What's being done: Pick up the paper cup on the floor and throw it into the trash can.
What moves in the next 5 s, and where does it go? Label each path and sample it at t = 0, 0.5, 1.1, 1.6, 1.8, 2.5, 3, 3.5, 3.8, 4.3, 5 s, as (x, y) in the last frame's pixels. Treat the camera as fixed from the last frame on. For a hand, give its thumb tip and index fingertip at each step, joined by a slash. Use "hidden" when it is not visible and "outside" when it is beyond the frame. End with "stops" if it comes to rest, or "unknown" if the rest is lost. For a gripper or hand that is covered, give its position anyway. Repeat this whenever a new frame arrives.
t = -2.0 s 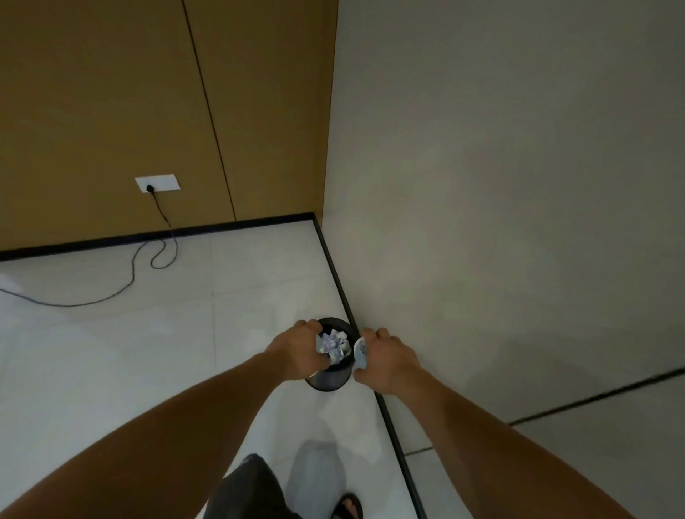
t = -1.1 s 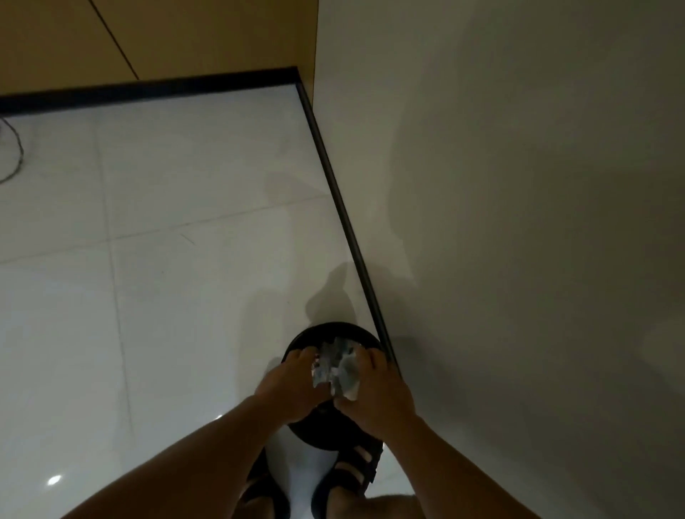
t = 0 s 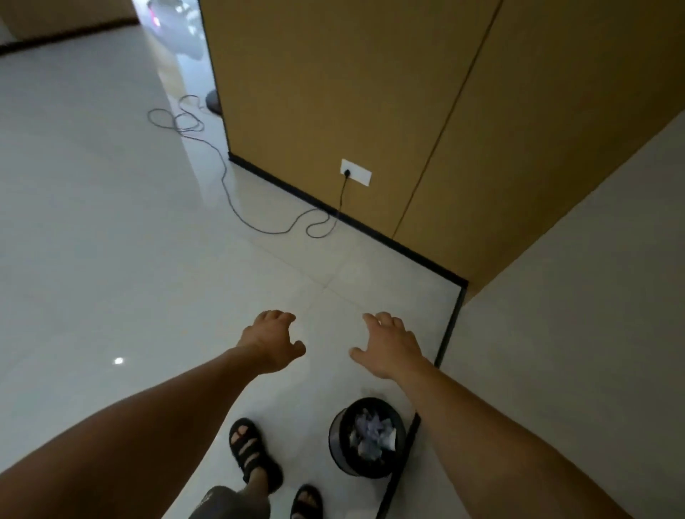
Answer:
left hand: (304, 340)/(292, 310) outside unknown
right hand: (349, 346)/(367, 310) outside unknown

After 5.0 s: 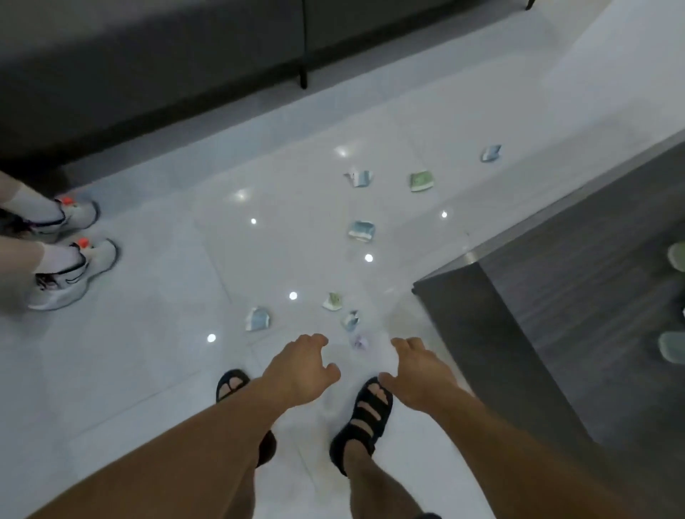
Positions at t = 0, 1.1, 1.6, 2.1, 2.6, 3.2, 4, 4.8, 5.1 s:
crumpled purple paper cup: (360, 342) (331, 330) (325, 328) (312, 344) hidden hidden hidden hidden hidden
tightly crumpled blue and white paper cup: (350, 320) (350, 320) (339, 323) (322, 326) (296, 320) (348, 332) hidden hidden hidden
crumpled green and white paper cup: (333, 302) (333, 302) (333, 302) (333, 302) (325, 307) (453, 420) hidden hidden hidden
left hand: (337, 362)/(323, 332) (334, 332)/(333, 329) (327, 329)/(327, 324) (320, 328)/(320, 320) (294, 321)/(292, 309) (348, 342)/(355, 301) unknown
right hand: (379, 371)/(394, 337) (341, 342)/(347, 315) (343, 322)/(342, 314) (320, 332)/(321, 317) (330, 311)/(327, 296) (418, 385)/(431, 334) unknown

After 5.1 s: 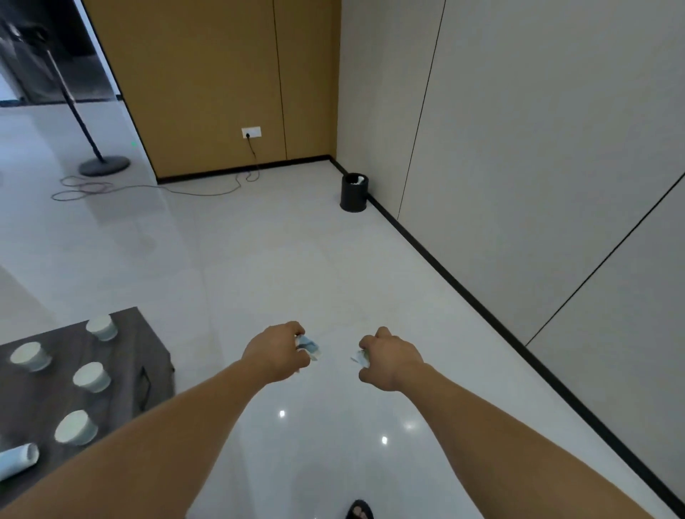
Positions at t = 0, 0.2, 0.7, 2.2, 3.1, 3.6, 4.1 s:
tightly crumpled blue and white paper cup: (307, 347) (321, 287) (346, 204) (360, 119) (353, 152) (351, 177) hidden
crumpled green and white paper cup: (361, 357) (360, 300) (375, 212) (373, 125) (362, 153) (355, 181) (355, 181)
left hand: (304, 353)/(302, 332) (319, 293)/(315, 278) (343, 208)/(340, 202) (360, 121)/(357, 121) (353, 149)/(352, 151) (350, 172)/(348, 174) (343, 133)/(339, 134)
right hand: (362, 370)/(362, 342) (364, 308)/(361, 288) (377, 214)/(376, 205) (373, 124)/(372, 122) (360, 150)/(362, 150) (355, 177)/(356, 177) (351, 136)/(352, 135)

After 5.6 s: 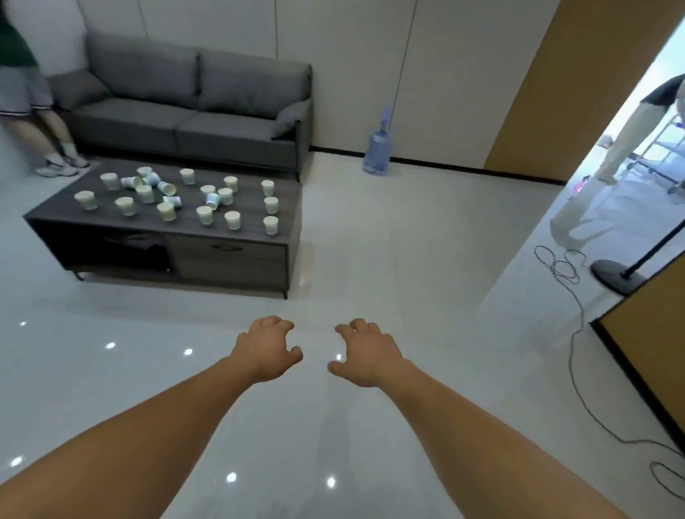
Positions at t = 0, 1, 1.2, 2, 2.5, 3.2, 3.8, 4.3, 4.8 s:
left hand: (300, 346)/(291, 320) outside outside outside outside outside outside (53, 127)/(62, 130) (87, 185)/(95, 187)
right hand: (328, 362)/(338, 325) (5, 238)/(8, 221) outside outside outside outside outside/(11, 98) (53, 135)/(70, 139) (73, 199)/(89, 198)

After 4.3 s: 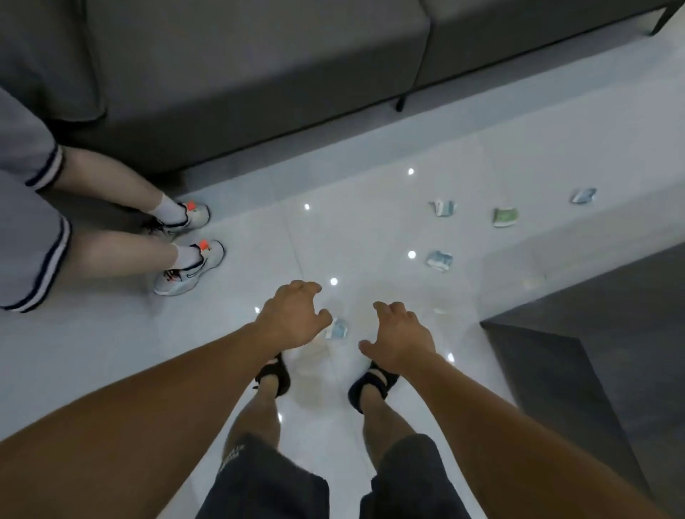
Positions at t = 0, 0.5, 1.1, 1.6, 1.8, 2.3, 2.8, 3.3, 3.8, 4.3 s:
flattened blue and white patterned paper cup: (337, 330) (337, 330) (387, 287) (423, 245) (426, 225) (427, 226) (553, 168) hidden hidden hidden
flattened blue and white paper cup: (439, 261) (439, 261) (439, 261) (439, 261) (439, 261) (439, 255) (558, 224) hidden hidden hidden
left hand: (327, 310)/(316, 283) (329, 295)/(327, 282) (391, 287)/(387, 285) (423, 244)/(415, 240) (424, 224)/(418, 219) (426, 227)/(423, 223) (548, 165)/(548, 157) unknown
right hand: (360, 341)/(376, 303) (332, 337)/(338, 310) (379, 297)/(394, 275) (449, 271)/(476, 253) (441, 256)/(465, 244) (432, 255)/(445, 253) (549, 217)/(576, 212) unknown

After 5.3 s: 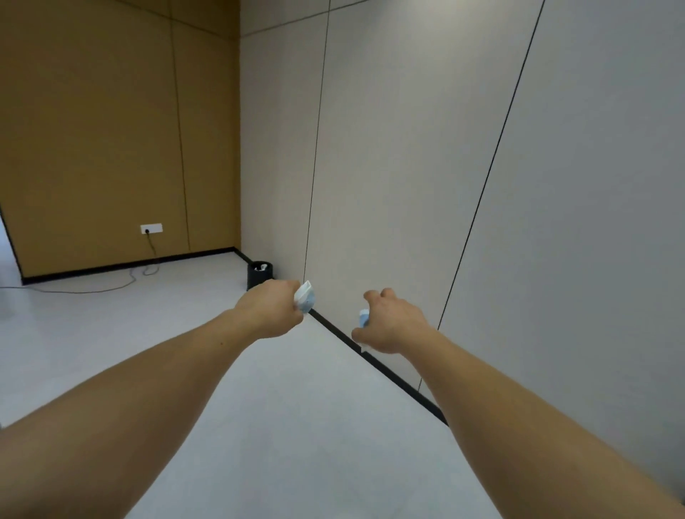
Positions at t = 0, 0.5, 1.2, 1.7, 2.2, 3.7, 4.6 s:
flattened blue and white patterned paper cup: (304, 296) (285, 232) (278, 207) (273, 199) (259, 199) (252, 255) hidden
flattened blue and white paper cup: (364, 319) (320, 245) (297, 215) (287, 207) (272, 205) (260, 269) (260, 269)
left hand: (297, 309)/(296, 300) (281, 236)/(281, 233) (277, 211)/(276, 207) (271, 202)/(271, 200) (260, 202)/(258, 200) (251, 255)/(245, 256) (222, 213)/(213, 214)
right hand: (353, 331)/(367, 297) (314, 247)/(321, 233) (294, 214)/(297, 207) (285, 205)/(287, 200) (271, 202)/(272, 198) (257, 255)/(258, 255) (227, 211)/(218, 212)

